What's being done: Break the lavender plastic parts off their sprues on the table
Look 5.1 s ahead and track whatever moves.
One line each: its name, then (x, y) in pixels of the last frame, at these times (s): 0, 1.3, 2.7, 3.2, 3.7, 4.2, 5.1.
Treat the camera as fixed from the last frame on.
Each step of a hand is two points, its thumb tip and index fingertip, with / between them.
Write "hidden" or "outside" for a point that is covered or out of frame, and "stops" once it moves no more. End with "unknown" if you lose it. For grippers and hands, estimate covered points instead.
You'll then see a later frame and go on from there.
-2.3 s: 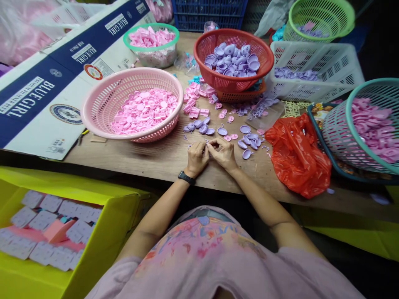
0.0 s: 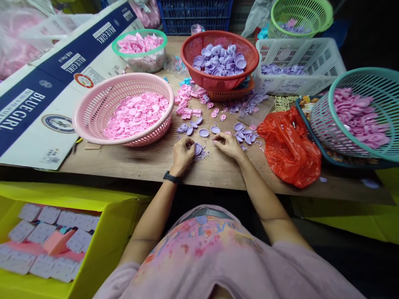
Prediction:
lavender oval plastic part: (198, 149) (204, 143) (202, 144) (204, 144) (244, 130) hidden hidden
left hand: (194, 145)/(195, 145) (203, 142)/(202, 144) (202, 144)/(202, 149) (204, 146)/(205, 149) (202, 139)/(203, 136) (201, 135)/(203, 136) (201, 137)/(200, 139)
right hand: (214, 142)/(212, 141) (205, 140)/(206, 142) (204, 142)/(205, 144) (204, 143)/(206, 145) (241, 130)/(237, 131) (217, 143)/(215, 144) (209, 138)/(212, 137)

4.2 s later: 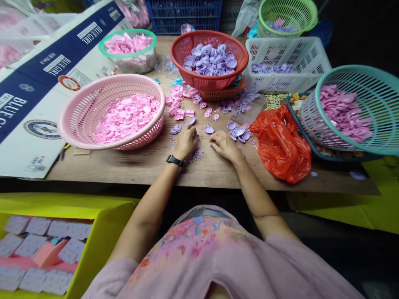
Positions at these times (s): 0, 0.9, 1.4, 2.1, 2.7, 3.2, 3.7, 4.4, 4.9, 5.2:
lavender oval plastic part: (196, 137) (196, 140) (196, 140) (197, 141) (198, 142) (238, 127) hidden hidden hidden hidden
left hand: (195, 135)/(197, 136) (194, 138)/(194, 140) (196, 140)/(197, 143) (197, 142)/(197, 145) (199, 143)/(200, 143) (187, 138)/(191, 136) (193, 146)/(193, 145) (189, 142)/(189, 142) stops
right hand: (211, 143)/(209, 144) (202, 138)/(205, 137) (198, 140)/(199, 143) (200, 141)/(201, 144) (200, 139)/(201, 141) (236, 125)/(233, 126) (202, 145)/(199, 145) (201, 144)/(200, 143) (199, 141)/(199, 139) (196, 141)/(198, 138)

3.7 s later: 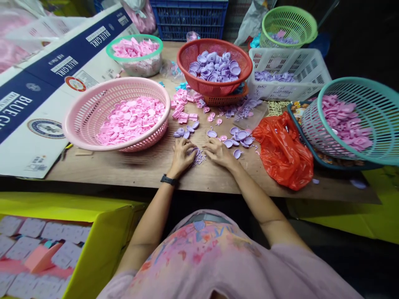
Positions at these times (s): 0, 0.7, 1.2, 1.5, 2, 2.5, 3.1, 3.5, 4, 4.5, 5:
lavender oval plastic part: (191, 149) (194, 149) (194, 150) (195, 149) (196, 147) (197, 148) (199, 148) (201, 143) (243, 133) hidden hidden
left hand: (196, 150)/(196, 148) (193, 145)/(192, 145) (193, 146)/(193, 145) (193, 146)/(194, 147) (195, 146)/(194, 150) (196, 148)/(197, 151) (197, 151)/(200, 152) (199, 148)/(200, 143) (191, 139)/(191, 134) (194, 149)/(193, 144) (192, 142)/(193, 143)
right hand: (205, 149)/(202, 149) (204, 148)/(203, 147) (202, 145)/(202, 143) (200, 145)/(201, 142) (196, 146)/(197, 146) (197, 147)/(199, 148) (199, 148)/(200, 150) (205, 140)/(204, 142) (242, 132)/(239, 131) (203, 155)/(202, 155) (207, 154)/(207, 155)

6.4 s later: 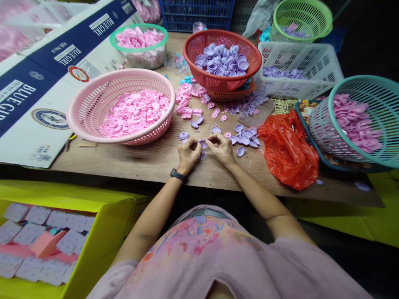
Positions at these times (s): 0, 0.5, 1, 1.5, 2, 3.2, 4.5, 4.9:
lavender oval plastic part: hidden (186, 142) (186, 142) (186, 142) (186, 142) (193, 144) (191, 142) (194, 139)
left hand: (201, 142)/(200, 145) (202, 143)/(200, 147) (201, 144)/(199, 149) (202, 146)/(203, 150) (206, 146)/(206, 145) (196, 144)/(195, 140) (192, 142)/(194, 138) (191, 140)/(196, 135)
right hand: (205, 140)/(207, 141) (203, 142)/(204, 144) (204, 142)/(204, 145) (204, 143)/(204, 145) (208, 139)/(209, 141) (203, 146)/(201, 148) (214, 137)/(216, 136) (214, 136)/(217, 135)

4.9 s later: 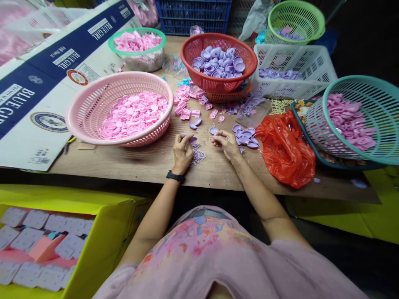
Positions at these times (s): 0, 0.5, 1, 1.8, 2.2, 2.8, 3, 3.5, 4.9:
lavender oval plastic part: (193, 140) (197, 144) (197, 144) (198, 143) (198, 143) (201, 145) (200, 145) (250, 130) hidden
left hand: (189, 141)/(194, 136) (193, 142)/(196, 140) (195, 143)/(196, 141) (197, 144)/(198, 144) (198, 144)/(199, 144) (200, 147)/(203, 147) (200, 146)/(203, 146) (187, 142)/(187, 135) (188, 137)/(186, 139)
right hand: (212, 136)/(215, 136) (212, 137)/(214, 136) (207, 138)/(209, 136) (200, 143)/(199, 143) (200, 143)/(200, 145) (202, 145)/(201, 148) (201, 144)/(201, 146) (246, 124)/(242, 126) (200, 143)/(203, 143)

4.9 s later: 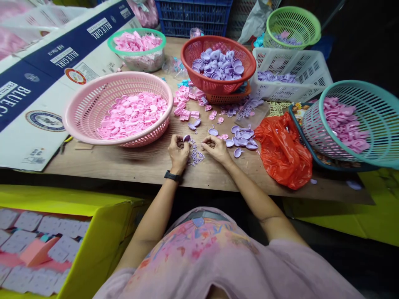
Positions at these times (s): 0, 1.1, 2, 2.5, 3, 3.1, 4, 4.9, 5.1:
lavender oval plastic part: (186, 139) (193, 141) (196, 142) (197, 144) (197, 143) (197, 143) (199, 144) hidden hidden
lavender oval plastic part: (213, 132) (213, 132) (213, 132) (213, 132) (213, 132) (213, 132) (213, 132) (209, 136) (204, 137)
left hand: (187, 138)/(185, 140) (194, 140)/(190, 142) (197, 144)/(195, 145) (198, 144)/(198, 148) (198, 145)/(197, 150) (198, 145)/(196, 151) (200, 147)/(200, 150) (203, 134)/(207, 133) (200, 134)/(202, 133)
right hand: (199, 144)/(203, 144) (199, 143)/(199, 143) (201, 141)/(201, 141) (200, 142)/(199, 143) (200, 143)/(199, 145) (200, 143)/(199, 145) (202, 144)/(201, 146) (224, 127)/(222, 128) (215, 125)/(213, 126)

